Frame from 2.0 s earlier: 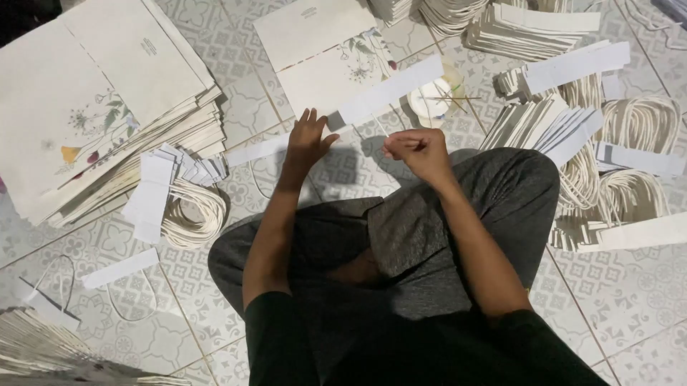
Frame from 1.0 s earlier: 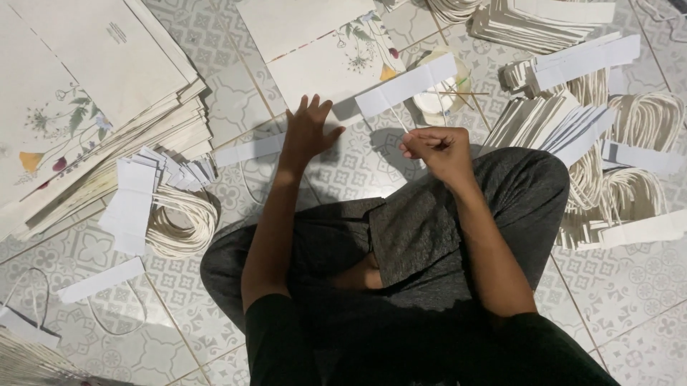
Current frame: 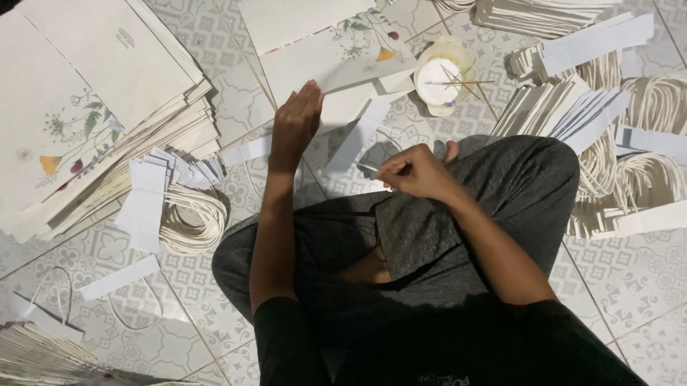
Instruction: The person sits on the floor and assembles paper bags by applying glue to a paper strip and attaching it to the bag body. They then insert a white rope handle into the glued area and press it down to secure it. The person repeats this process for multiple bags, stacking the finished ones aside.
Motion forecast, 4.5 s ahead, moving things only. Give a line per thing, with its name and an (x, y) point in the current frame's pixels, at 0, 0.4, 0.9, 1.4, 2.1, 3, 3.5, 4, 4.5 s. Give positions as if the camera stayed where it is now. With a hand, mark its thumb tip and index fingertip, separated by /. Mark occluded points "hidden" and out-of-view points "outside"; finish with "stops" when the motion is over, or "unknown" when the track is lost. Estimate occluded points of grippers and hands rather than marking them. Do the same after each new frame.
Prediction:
floral paper bag: (326, 45) (330, 51) (329, 53) (330, 52) (328, 60) stops
white rope handle with paper strip: (360, 139) (367, 118) stops
left hand: (327, 97)/(322, 87) (333, 96)/(331, 90) (326, 111)/(336, 103) (321, 113)/(333, 106) (341, 123)/(339, 119) stops
right hand: (387, 175)/(382, 174) (369, 150)/(369, 158) (362, 146)/(366, 152) (364, 147)/(370, 159) (402, 130)/(406, 125) (403, 128)/(400, 128) stops

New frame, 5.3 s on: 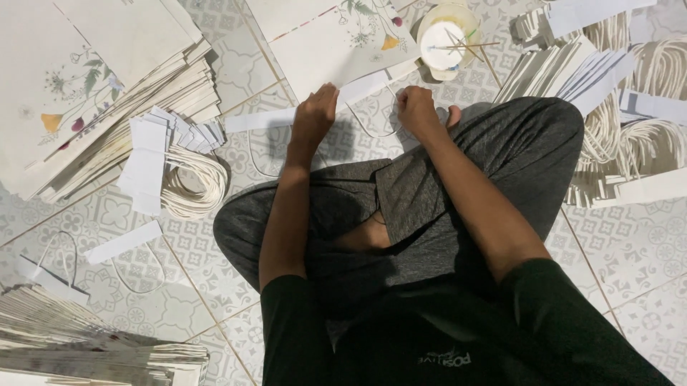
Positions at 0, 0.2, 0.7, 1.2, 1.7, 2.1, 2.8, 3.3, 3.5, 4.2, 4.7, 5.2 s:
floral paper bag: (326, 32) (326, 31) (323, 29) (319, 30) (308, 30) (302, 27) (313, 20) stops
white rope handle with paper strip: (366, 91) (366, 90) (365, 91) (360, 100) (354, 110) (354, 110) (354, 110) (354, 110) (354, 110) hidden hidden hidden
white rope handle with paper strip: (266, 123) (266, 123) (266, 123) (266, 123) (266, 123) (266, 123) (262, 108) (263, 119) (277, 128) (364, 72) (357, 77) (362, 80)
left hand: (337, 92)/(332, 91) (336, 93)/(333, 91) (340, 96)/(335, 96) (333, 113)/(332, 99) (325, 119)/(327, 97) (320, 123)/(325, 96) (267, 114)/(246, 116) (249, 127)/(238, 126) (267, 134)/(253, 124) (339, 91)/(347, 90) (337, 94)/(339, 79) (340, 96)/(341, 82)
right hand: (402, 104)/(401, 103) (401, 104)/(399, 103) (399, 103)/(398, 102) (349, 110)/(340, 93) (359, 94)/(367, 66) (346, 99)/(350, 76) (360, 87)/(363, 87) (376, 68)/(387, 84) (412, 77)/(423, 72) (476, 54)/(479, 41) (481, 52)/(478, 47) (479, 60)/(475, 57)

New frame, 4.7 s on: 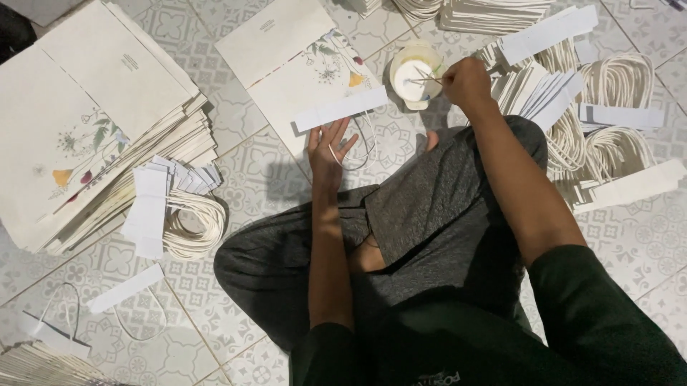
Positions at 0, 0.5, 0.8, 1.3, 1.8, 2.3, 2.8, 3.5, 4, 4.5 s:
white rope handle with paper strip: (341, 112) (346, 114) (345, 115) (343, 115) (340, 112) (337, 111) (335, 112) (332, 120) stops
thin wooden glue stick: (432, 79) (433, 80) (436, 72) (439, 82) (441, 84) (435, 89) (406, 98) (321, 136) (333, 132) (341, 127)
left hand: (326, 129)/(328, 117) (329, 130)/(329, 120) (328, 130)/(329, 118) (326, 131)/(324, 119) (322, 128)/(325, 116) (319, 128)/(320, 115) (320, 132)/(322, 125) (321, 137)/(324, 127) (320, 139)/(323, 128) (319, 140)/(324, 134)
right hand: (451, 83)/(448, 79) (451, 89)/(447, 87) (454, 75)/(455, 73) (464, 92)/(455, 93) (458, 102)/(458, 103) (453, 102)/(453, 104) (409, 100)/(406, 106) (349, 137)/(346, 140) (353, 134)/(352, 136) (359, 130)/(357, 134)

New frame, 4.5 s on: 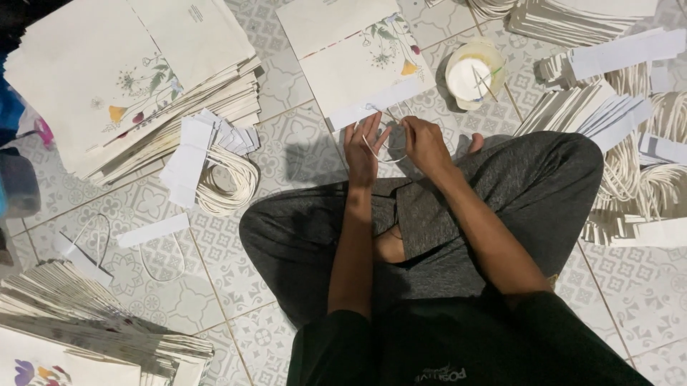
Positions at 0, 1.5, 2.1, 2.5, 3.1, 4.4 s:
thin wooden glue stick: (389, 116) (410, 110) (383, 119) (411, 105) (405, 107) (382, 123)
left hand: (361, 124)/(366, 119) (354, 131)/(363, 121) (355, 128)/(359, 122) (358, 138)/(356, 126) (351, 140)/(354, 128) (363, 127)/(362, 114)
right hand: (404, 121)/(401, 126) (423, 118)/(419, 121) (397, 126)/(394, 128) (424, 116)/(421, 118) (419, 119)/(414, 120) (398, 132)/(394, 133)

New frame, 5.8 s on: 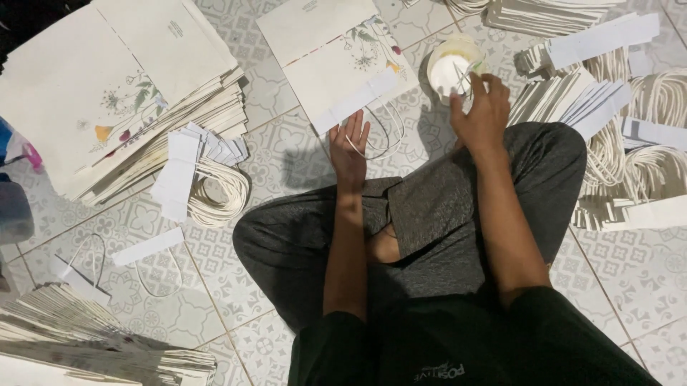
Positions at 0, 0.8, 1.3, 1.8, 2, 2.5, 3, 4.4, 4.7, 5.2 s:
floral paper bag: (337, 51) (334, 54) (327, 57) (306, 29) (336, 38) (340, 57) (328, 56) (328, 45) stops
white rope handle with paper strip: hidden hidden hidden hidden hidden hidden (364, 121) (364, 88) stops
white rope handle with paper strip: (359, 103) (415, 72) (418, 72) (444, 58) (458, 53) (449, 47) (432, 53) (364, 129) (367, 131) (365, 107)
left hand: (341, 126)/(344, 123) (341, 116)/(307, 122) (303, 123)/(296, 122) (309, 93)/(299, 57) (390, 111)/(376, 78) (349, 143)/(330, 115) (341, 124)/(331, 115) (329, 101)/(328, 101) (328, 101)/(327, 99) (334, 102)/(332, 101)
right hand: (455, 94)/(471, 75) (408, 121)/(403, 117) (410, 123)/(404, 119) (425, 107)/(421, 104) (435, 101)/(431, 98) (428, 97)/(423, 99) (421, 100)/(416, 100) (397, 151)/(393, 153) (399, 154)/(395, 156) (390, 132)/(386, 135)

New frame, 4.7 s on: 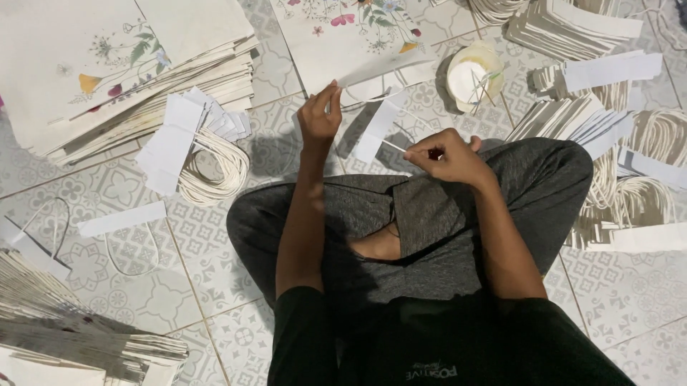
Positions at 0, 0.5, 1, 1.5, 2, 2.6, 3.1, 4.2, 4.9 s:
floral paper bag: (349, 32) (350, 29) (355, 34) (356, 40) (356, 43) (363, 57) (365, 56) (357, 46) (359, 49)
white rope handle with paper strip: (378, 84) (377, 86) (382, 106) (388, 125) (384, 126) stops
white rope handle with paper strip: (381, 128) (380, 103) (385, 96) (385, 106) (379, 109) stops
left hand: (340, 90)/(338, 88) (345, 93)/(343, 91) (354, 97)/(354, 98) (356, 106)/(353, 107) (355, 109)/(352, 109) stops
right hand: (410, 156)/(406, 157) (402, 133)/(397, 135) (385, 119)/(386, 135) (418, 136)/(421, 123) (407, 121)/(406, 119) (406, 122)/(405, 123) (408, 120)/(405, 123) stops

